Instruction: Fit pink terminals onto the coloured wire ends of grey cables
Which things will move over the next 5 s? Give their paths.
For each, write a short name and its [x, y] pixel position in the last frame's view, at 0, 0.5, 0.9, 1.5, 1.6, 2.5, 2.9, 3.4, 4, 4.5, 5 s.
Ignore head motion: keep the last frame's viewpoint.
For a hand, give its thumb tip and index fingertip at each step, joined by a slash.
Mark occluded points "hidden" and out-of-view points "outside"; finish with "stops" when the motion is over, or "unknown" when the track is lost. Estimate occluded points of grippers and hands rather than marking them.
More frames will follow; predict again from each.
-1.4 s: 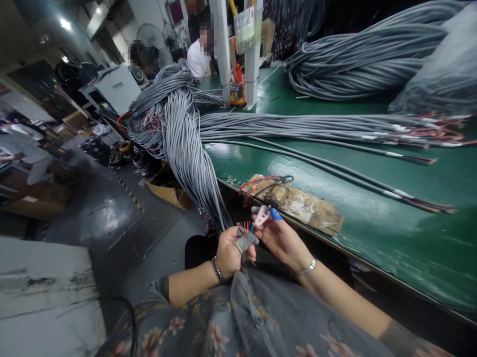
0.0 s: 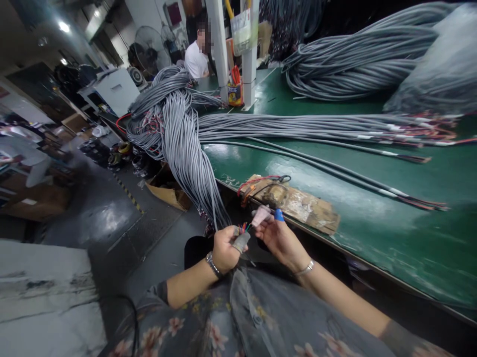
grey cable with coloured wire ends: [241, 236] [231, 242] hidden hidden hidden hidden hidden hidden hidden hidden hidden
bunch of grey cables: [332, 152] [332, 152] [332, 152] [333, 124] [337, 122] [366, 144] [375, 161] [376, 154] [378, 145] [237, 84] hidden
left hand: [250, 233]/[247, 241] [229, 247]/[230, 245] [229, 163]/[230, 159] [234, 143]/[226, 137] [233, 147]/[226, 142] [309, 171]/[318, 154] [332, 176]/[348, 160] unknown
right hand: [275, 210]/[258, 217] [295, 232]/[288, 237] [314, 182]/[309, 185] [314, 179]/[310, 184] [314, 179]/[312, 185] [307, 175]/[305, 183] [300, 183]/[296, 189] [306, 185]/[303, 192] [309, 185]/[304, 187] [310, 187]/[306, 190] [315, 188]/[310, 187]

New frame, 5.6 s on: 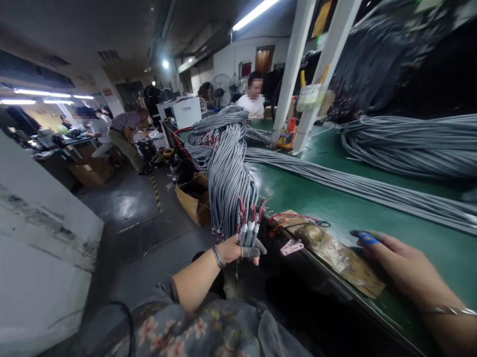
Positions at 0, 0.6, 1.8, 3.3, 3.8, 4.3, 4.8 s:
bunch of grey cables: [247, 238] [248, 254] [248, 264] [258, 255] [256, 255] [243, 238] [250, 247]
left hand: [261, 254]/[265, 254] [260, 270]/[261, 270] unknown
right hand: [359, 237]/[357, 239] [282, 270]/[278, 265] [265, 264]/[255, 264] [277, 251]/[272, 275] [262, 251]/[263, 260] [266, 256]/[263, 262] [263, 255]/[262, 259]

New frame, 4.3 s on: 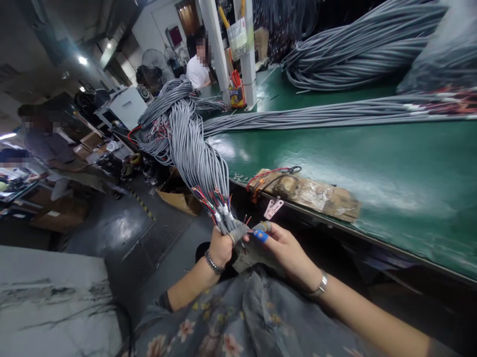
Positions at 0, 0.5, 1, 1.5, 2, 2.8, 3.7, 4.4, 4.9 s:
bunch of grey cables: [227, 222] [237, 228] [247, 230] [236, 226] [237, 226] [248, 223] [248, 224] stops
left hand: [245, 224]/[245, 233] [259, 237]/[249, 242] [264, 245]/[253, 243] [257, 233]/[248, 238] [256, 229]/[251, 242] [272, 231]/[260, 237] stops
right hand: [253, 232]/[254, 236] [250, 232]/[252, 233] [249, 228]/[254, 230] [264, 228]/[257, 234] [257, 229]/[259, 236] [279, 200]/[269, 213] [278, 201]/[268, 209] stops

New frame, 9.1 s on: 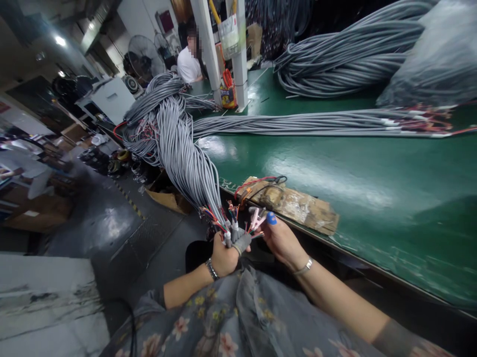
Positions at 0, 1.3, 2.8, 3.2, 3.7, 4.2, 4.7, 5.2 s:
left hand: [254, 234]/[248, 244] [257, 246]/[248, 250] [254, 237]/[245, 244] [257, 235]/[248, 242] [254, 239]/[245, 245] [253, 234]/[247, 240] [253, 236]/[244, 243] [255, 248]/[246, 249]
right hand: [268, 213]/[254, 223] [246, 236]/[249, 237] [271, 213]/[254, 222] [265, 212]/[253, 221] [269, 211]/[255, 218] [265, 214]/[251, 215] [262, 211]/[251, 215] [250, 242]/[250, 242]

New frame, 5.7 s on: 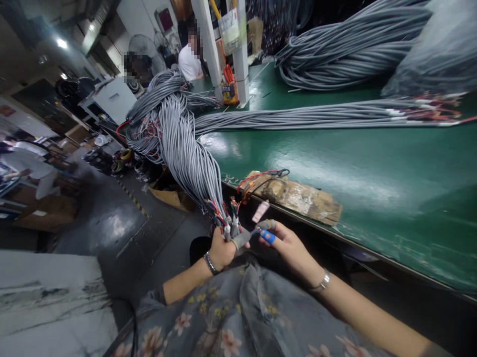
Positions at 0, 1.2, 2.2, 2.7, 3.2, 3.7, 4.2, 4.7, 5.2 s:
bunch of grey cables: [233, 230] [229, 227] [233, 218] [238, 216] [236, 219] [234, 216] [235, 217] [233, 219] [234, 222]
left hand: [254, 232]/[247, 241] [252, 231]/[244, 236] stops
right hand: [258, 233]/[257, 232] [249, 228]/[246, 229] [270, 206]/[258, 221] [267, 204]/[253, 208] [267, 205]/[254, 210] [266, 208]/[257, 215] [268, 205]/[255, 214] [271, 202]/[256, 211] [265, 207]/[256, 213]

